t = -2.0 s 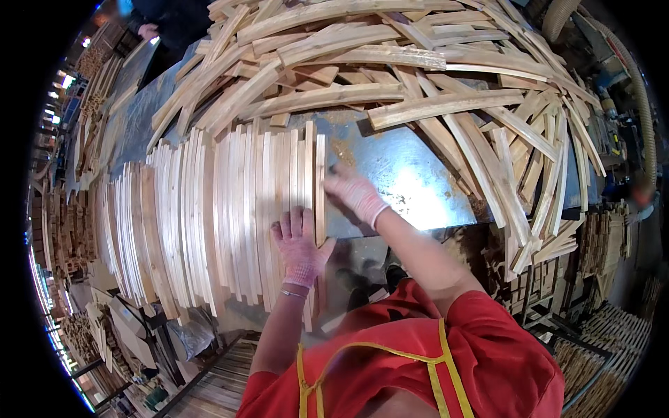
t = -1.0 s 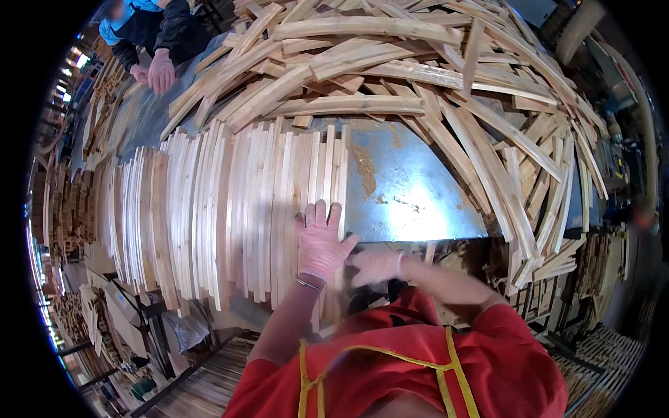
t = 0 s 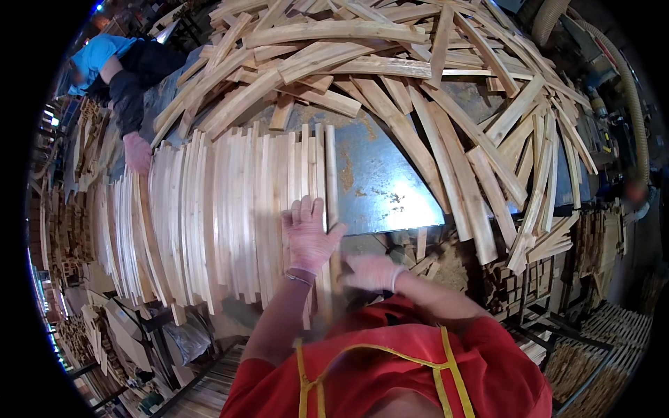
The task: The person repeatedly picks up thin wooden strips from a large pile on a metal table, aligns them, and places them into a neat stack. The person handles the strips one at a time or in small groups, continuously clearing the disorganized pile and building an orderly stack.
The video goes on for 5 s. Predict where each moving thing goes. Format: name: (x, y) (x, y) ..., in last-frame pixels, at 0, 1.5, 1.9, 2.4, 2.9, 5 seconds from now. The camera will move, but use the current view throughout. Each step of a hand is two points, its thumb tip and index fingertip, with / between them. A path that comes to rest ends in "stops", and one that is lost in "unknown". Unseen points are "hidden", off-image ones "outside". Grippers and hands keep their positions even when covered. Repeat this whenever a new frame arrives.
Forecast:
pale wooden strip: (444, 162) (375, 215) (343, 205) (343, 205) hidden hidden
tan wooden strip: (466, 183) (466, 183) (441, 188) (402, 224) (359, 216) hidden
left hand: (339, 229)/(320, 200) (347, 233)/(333, 206) (354, 236)/(337, 206) (355, 234)/(336, 203) (372, 239)/(349, 208) (382, 236)/(365, 206)
right hand: (342, 279)/(348, 262) (382, 250)/(389, 230) (428, 181)/(447, 156) (401, 242)/(410, 205) (391, 137)/(396, 121) (342, 96)/(343, 86)

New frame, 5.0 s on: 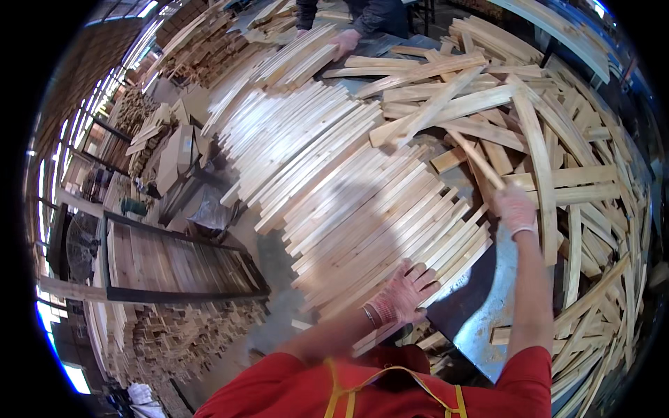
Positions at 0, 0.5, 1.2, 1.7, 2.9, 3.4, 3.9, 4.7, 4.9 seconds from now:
pale wooden strip: (481, 165) (516, 306) (437, 305) (437, 305) hidden hidden hidden hidden hidden
long wooden strip: hidden hidden (382, 252) (371, 258) (428, 281) (409, 226) (402, 191) (245, 114) (241, 125)
long wooden strip: hidden hidden hidden hidden (466, 283) (485, 262) (429, 194) (251, 118) (246, 126)
left hand: (423, 312)/(436, 282) (428, 310)/(441, 280) (316, 303)/(316, 299) (313, 307)/(317, 302) (409, 303)/(411, 269) (376, 156)/(396, 158) (336, 288)/(342, 248) (233, 138)/(231, 131) (253, 208)/(256, 204)
right hand: (503, 191)/(510, 184) (489, 388)/(491, 384) (440, 300)/(459, 293) (448, 292)/(465, 277) (433, 301)/(459, 289) (443, 306)/(460, 274) (360, 247)/(365, 235) (420, 290)/(440, 284) (436, 295)/(462, 302)

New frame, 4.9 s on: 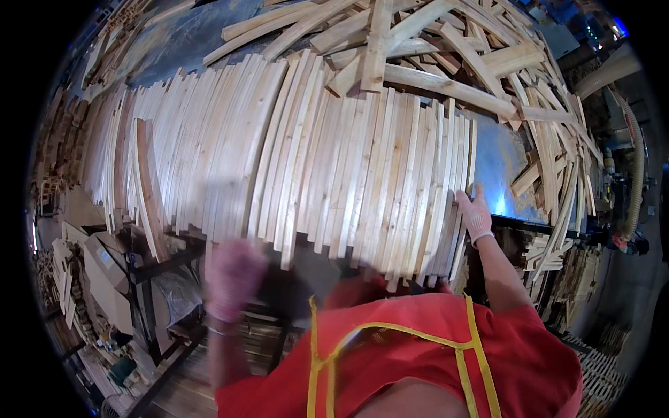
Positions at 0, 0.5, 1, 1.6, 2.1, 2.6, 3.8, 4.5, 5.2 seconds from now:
long wooden strip: (145, 188) (145, 188) (145, 188) (145, 188) (145, 188) (145, 188) (134, 172) (128, 163) (137, 182)
long wooden strip: (153, 188) (153, 188) (153, 188) (153, 188) (153, 188) (153, 188) (142, 166) (134, 164) hidden
bundle of wooden strips: (418, 193) (416, 188) (435, 183) outside (214, 141) (211, 145) (200, 152) hidden hidden
left hand: (247, 260)/(243, 252) (383, 270)/(383, 272) (418, 183)/(387, 180) (271, 54)/(155, 25) (167, 180)/(161, 157) (181, 159)/(179, 164) (142, 184)/(144, 187) (154, 190)/(140, 169) (366, 217)/(365, 183)
right hand: (458, 191)/(474, 182) (451, 191)/(456, 184) (462, 169)/(465, 169) (443, 15)/outside (256, 136)/(251, 114) (199, 163)/(224, 157) (353, 222)/(361, 198) (425, 183)/(434, 176) (447, 117)/(446, 89)

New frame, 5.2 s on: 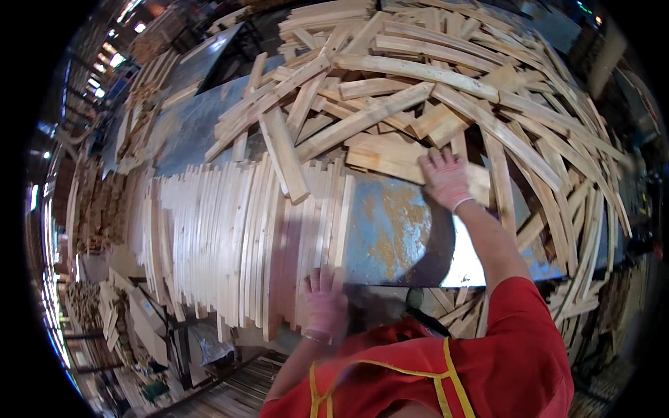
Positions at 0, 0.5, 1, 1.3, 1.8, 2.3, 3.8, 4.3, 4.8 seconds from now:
pale wooden strip: (416, 170) (392, 171) (350, 248) (350, 248) (350, 248) (350, 248) hidden hidden hidden
long wooden strip: (500, 178) (500, 178) (500, 178) (483, 193) (448, 222) (412, 261) hidden (244, 260) (244, 260)
pale wooden strip: (500, 131) (500, 131) (500, 131) (500, 131) (509, 178) (487, 200) hidden hidden hidden
pale wooden strip: hidden hidden hidden hidden hidden hidden (490, 237) (420, 247) (366, 242)
left hand: (346, 298)/(340, 271) (347, 295)/(340, 268) (354, 286)/(344, 260) (349, 284)/(347, 258) (389, 281)/(369, 254) (381, 328)/(378, 299) (290, 290)/(289, 280) (355, 296)/(340, 272) (368, 281)/(359, 257)
right hand: (431, 184)/(423, 154) (435, 196)/(433, 183) (377, 239)/(379, 228) (425, 152)/(420, 136) (444, 225)/(435, 207) (495, 186)/(495, 181) (410, 244)/(415, 223) (416, 267)/(431, 245) (449, 188)/(452, 169)

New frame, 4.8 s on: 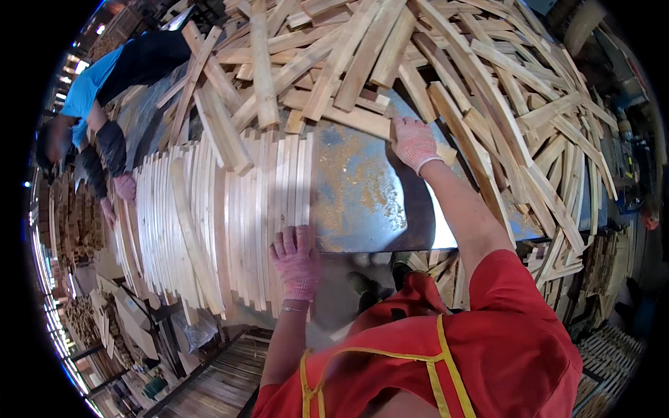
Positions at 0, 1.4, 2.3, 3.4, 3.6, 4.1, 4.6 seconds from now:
pale wooden strip: (368, 123) (312, 220) hidden hidden hidden hidden hidden
pale wooden strip: (340, 57) (368, 29) (317, 213) hidden hidden hidden hidden
long wooden strip: (481, 84) (481, 84) (466, 69) (347, 216) (334, 212) (334, 212) hidden
long wooden strip: (368, 52) (368, 52) (368, 52) (368, 52) (368, 52) (388, 151) (340, 206)
left hand: (315, 249)/(300, 225) (319, 253)/(311, 233) (354, 240)/(342, 211) (352, 269)/(334, 245) (347, 266)/(335, 239) (344, 262)/(335, 237) (350, 250)/(341, 220)
right hand: (392, 143)/(395, 122) (372, 120)/(383, 88) (487, 141)/(499, 125) (349, 234)/(355, 217) (362, 174)/(365, 166) (378, 244)/(396, 204) (472, 199)/(480, 191)

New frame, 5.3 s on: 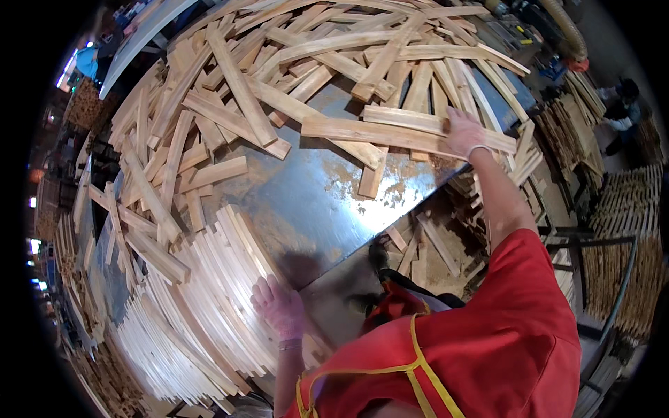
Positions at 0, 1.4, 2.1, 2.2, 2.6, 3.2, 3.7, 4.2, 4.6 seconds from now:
pale wooden strip: (240, 84) (240, 86) (303, 243) (283, 236) stops
pale wooden strip: (314, 120) (314, 120) (314, 120) (314, 120) (301, 142) hidden hidden hidden hidden
tan wooden strip: (389, 55) (389, 55) (389, 55) (389, 55) (389, 55) (395, 44) (384, 141) (320, 44) hidden
left hand: (291, 293)/(269, 274) (307, 293)/(288, 276) (315, 278)/(286, 260) (318, 275)/(288, 256) (316, 280)/(291, 258) (308, 270)/(285, 249) (310, 262)/(283, 244) (313, 261)/(285, 243) (307, 269)/(284, 250)
right hand: (446, 134)/(448, 119) (256, 139)/(260, 110) (343, 317)/(340, 282) (336, 308)/(329, 286) (334, 196)/(334, 162) (351, 79)/(371, 58) (407, 195)/(398, 171) (352, 95)/(349, 80) (341, 125)/(361, 95)

